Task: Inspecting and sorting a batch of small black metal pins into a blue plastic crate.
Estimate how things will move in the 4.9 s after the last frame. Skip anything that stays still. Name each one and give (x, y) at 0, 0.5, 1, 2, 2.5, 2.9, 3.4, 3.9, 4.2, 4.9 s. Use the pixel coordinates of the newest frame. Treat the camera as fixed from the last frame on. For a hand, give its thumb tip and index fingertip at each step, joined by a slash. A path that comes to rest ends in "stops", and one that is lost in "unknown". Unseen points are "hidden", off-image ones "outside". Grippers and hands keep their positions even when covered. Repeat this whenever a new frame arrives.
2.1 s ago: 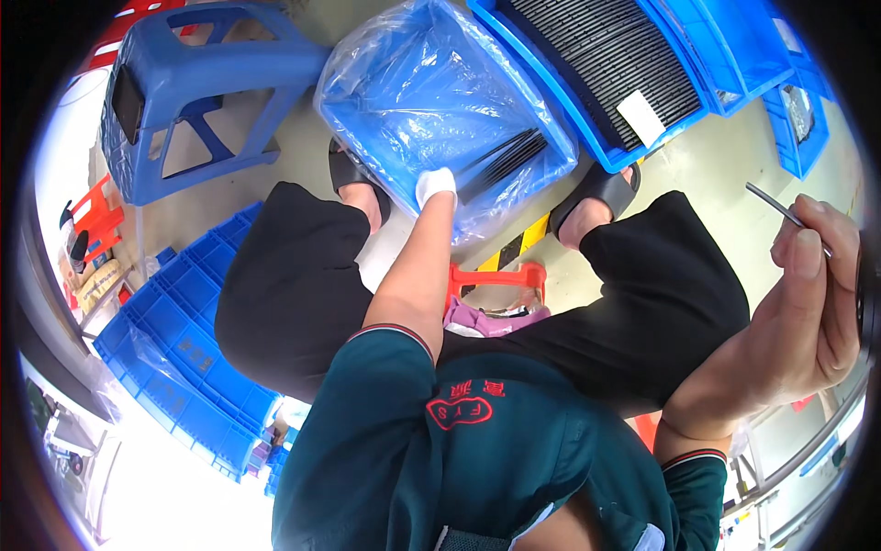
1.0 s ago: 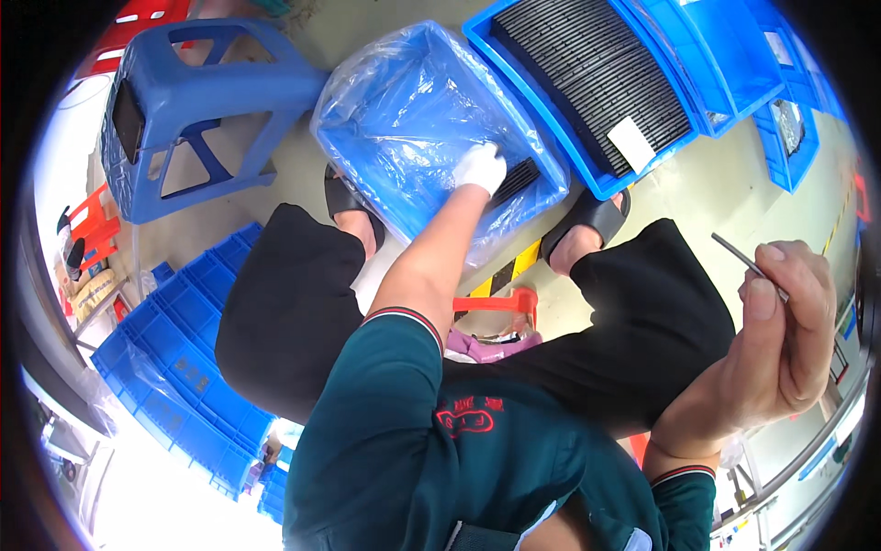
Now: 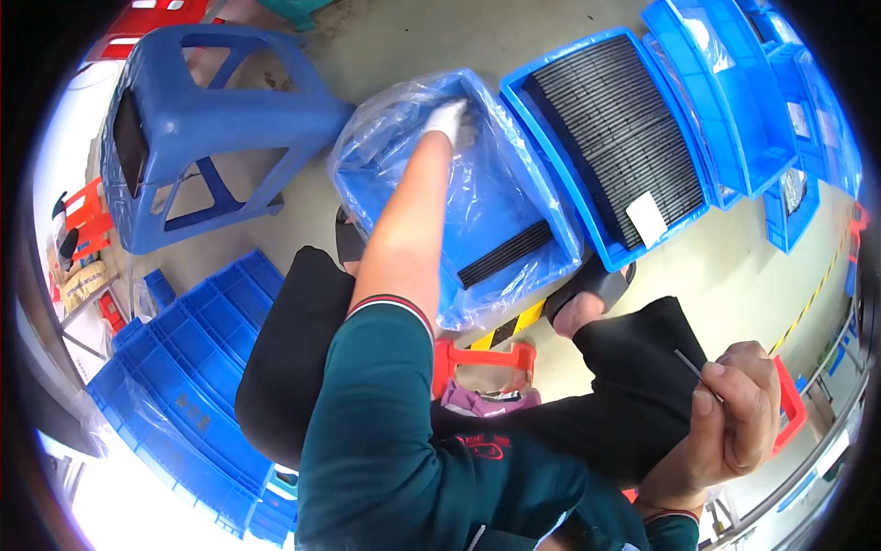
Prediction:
thin metal pin: (697, 372) (683, 387) (653, 372) hidden hidden hidden hidden hidden hidden (750, 349)
bundle of black rods: hidden hidden hidden hidden hidden hidden hidden (615, 100) (591, 124) (555, 347)
left hand: (465, 96)/(473, 108) (433, 127)/(427, 135) (388, 183)/(386, 178) (598, 158)/(586, 128) (614, 159)/(622, 119) (606, 148)/(604, 115) (628, 158)/(617, 132) (589, 99)/(586, 92) (605, 114)/(605, 119) (571, 369)/(595, 315)
right hand: (690, 380)/(710, 368) (671, 400)/(698, 381) (657, 392)/(672, 371) (654, 428)/(668, 421) (669, 466)/(683, 454) (667, 475)/(683, 464) (656, 469)/(662, 450) (645, 468)/(654, 448) (656, 450)/(673, 430) (781, 359)/(772, 315)

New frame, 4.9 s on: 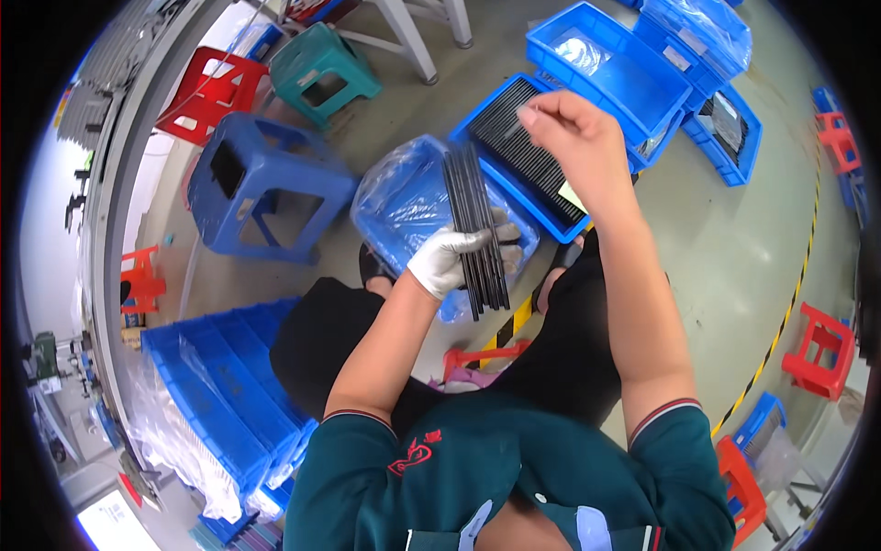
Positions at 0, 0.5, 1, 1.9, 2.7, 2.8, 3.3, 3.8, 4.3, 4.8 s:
thin metal pin: (515, 129) hidden hidden hidden (441, 130) (445, 130) (414, 180) (428, 205) stops
bundle of black rods: (475, 231) (456, 334) (447, 334) (396, 224) (335, 199) (331, 206) (320, 227) (323, 225) (331, 224) (330, 224)
left hand: (483, 233)/(502, 215) (455, 301)/(493, 291) (437, 300)/(463, 288) (361, 183)/(399, 169) (295, 186)/(309, 156) (290, 189)/(304, 160) (283, 208)/(299, 179) (291, 207)/(301, 179) (297, 205)/(312, 178) (298, 205)/(309, 178)
right hand: (526, 115)/(523, 114) (399, 268)/(404, 269) (383, 277)/(379, 269) (483, 102)/(479, 102) (463, 118)/(456, 120) (471, 117)/(463, 119) (427, 181)/(424, 169) (409, 225)/(413, 198) (415, 233)/(417, 201) (417, 224)/(419, 197)

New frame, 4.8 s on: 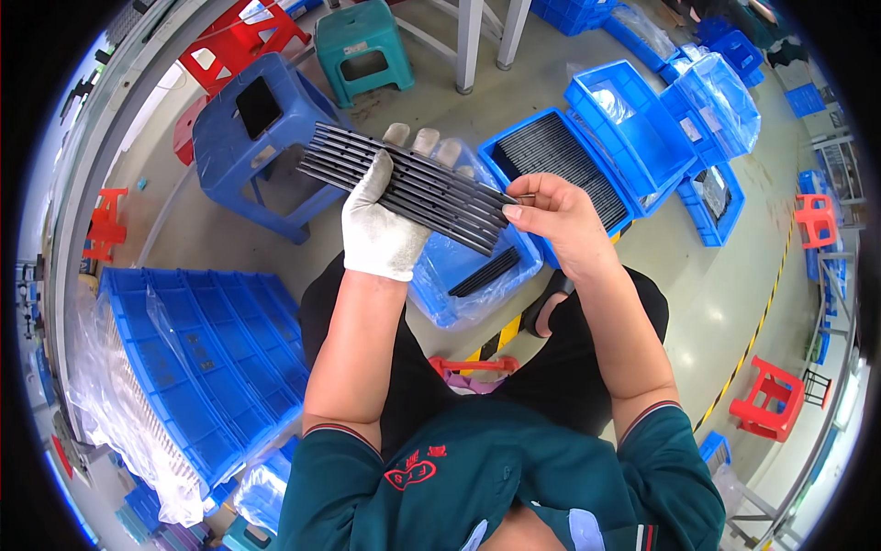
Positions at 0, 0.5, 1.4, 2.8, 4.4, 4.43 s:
thin metal pin: (524, 197) (523, 199) (507, 218) (509, 219) stops
bundle of black rods: (407, 186) (405, 183) (402, 176) (400, 171) (421, 202) (421, 203)
left hand: (378, 154)/(401, 130) (373, 152)/(397, 124) (370, 149)/(389, 122) (369, 144)/(385, 118) (410, 166)/(421, 151) (410, 166)/(422, 151)
right hand: (508, 213)/(506, 188) (510, 215)/(506, 187) (493, 227)/(493, 212) (490, 227)/(494, 207) (519, 218)/(519, 209) (519, 218)/(519, 211)

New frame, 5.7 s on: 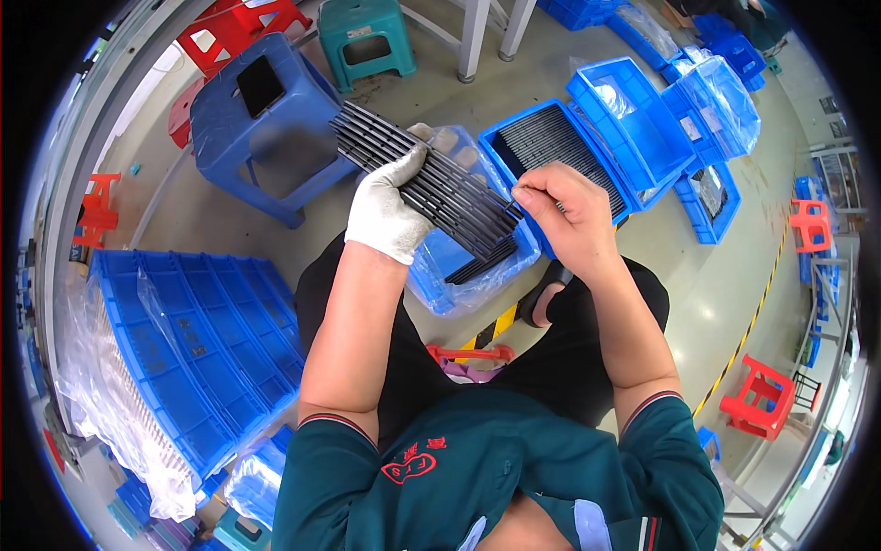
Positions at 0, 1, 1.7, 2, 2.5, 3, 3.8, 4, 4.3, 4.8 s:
thin metal pin: (513, 202) (508, 212) (503, 214) (501, 215) (497, 217) hidden hidden hidden hidden hidden
bundle of black rods: (428, 180) (430, 184) (422, 182) (423, 182) (421, 180) (423, 180) (401, 165) stops
left hand: (417, 145)/(424, 130) (422, 147)/(430, 134) (417, 147)/(426, 133) (417, 146)/(425, 132) (414, 145)/(421, 131) (418, 146)/(425, 132) (374, 136)/(380, 117) (383, 137)/(389, 118) (389, 139)/(396, 119) (390, 139)/(395, 118)
right hand: (520, 193)/(524, 188) (523, 209)/(523, 205) (518, 207)/(520, 201) (517, 211)/(513, 207) (508, 208)/(512, 204) (512, 214)/(508, 210) (524, 198)/(509, 188) (497, 201)/(493, 201) (485, 205)/(497, 215) (493, 204)/(496, 216)

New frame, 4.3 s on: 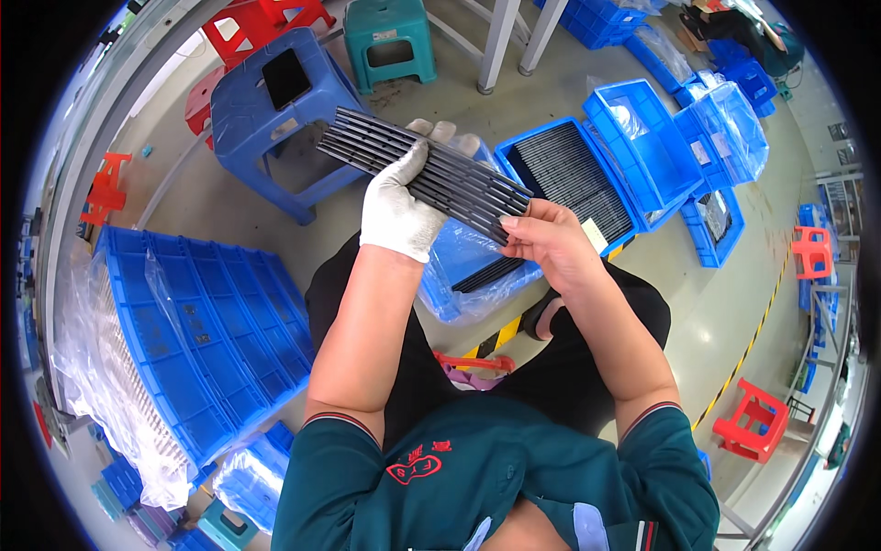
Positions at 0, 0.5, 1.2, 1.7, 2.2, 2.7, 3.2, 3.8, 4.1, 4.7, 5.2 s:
bundle of black rods: (427, 172) (426, 172) (431, 176) (435, 180) (433, 180) (439, 180) stops
left hand: (417, 144)/(425, 125) (418, 144)/(424, 124) (429, 146)/(437, 130) (436, 149)/(446, 133) (434, 149)/(444, 134) (436, 150)/(446, 133) (444, 151)/(456, 133) (440, 148)/(450, 132) stops
right hand: (505, 216)/(516, 226) (513, 216)/(514, 228) (529, 213)/(527, 206) (513, 228)/(525, 220) (517, 216)/(531, 213) (527, 224)/(538, 223) (518, 229)/(535, 229) (523, 223)/(530, 218) (523, 233)/(527, 225) (531, 231)/(542, 231) (521, 237)/(532, 232)

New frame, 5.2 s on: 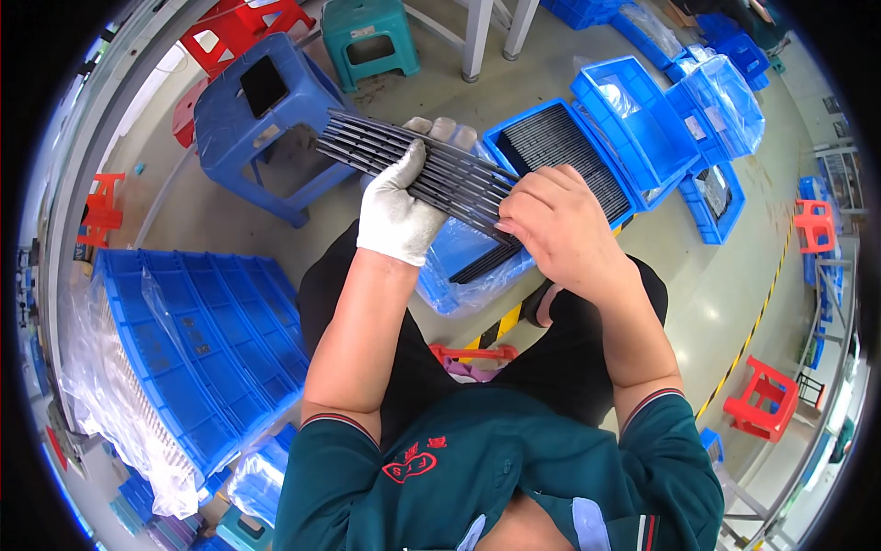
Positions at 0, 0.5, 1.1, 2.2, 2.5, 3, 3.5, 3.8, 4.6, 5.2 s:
thin metal pin: hidden hidden hidden hidden (505, 191) (498, 187) (501, 182) hidden hidden (532, 195)
bundle of black rods: (421, 171) (422, 170) (418, 169) (411, 165) (402, 164) (409, 164) (401, 162) (400, 160) (412, 165) (432, 178)
left hand: (413, 142)/(420, 123) (413, 145)/(420, 125) (408, 140)/(415, 121) (405, 139)/(412, 120) (382, 138)/(388, 118) (388, 138)/(396, 117) (392, 144)/(390, 111) (400, 149)/(396, 108) (421, 165)/(417, 117) (426, 149)/(436, 133)
right hand: (504, 226)/(514, 220) (502, 221)/(517, 216) (512, 214)/(522, 210) (519, 195)/(521, 193) (525, 208)/(518, 187) (509, 223)/(504, 206) (504, 226)/(500, 202) (527, 225)/(509, 203) (497, 220)/(509, 216) (540, 179)/(552, 177)

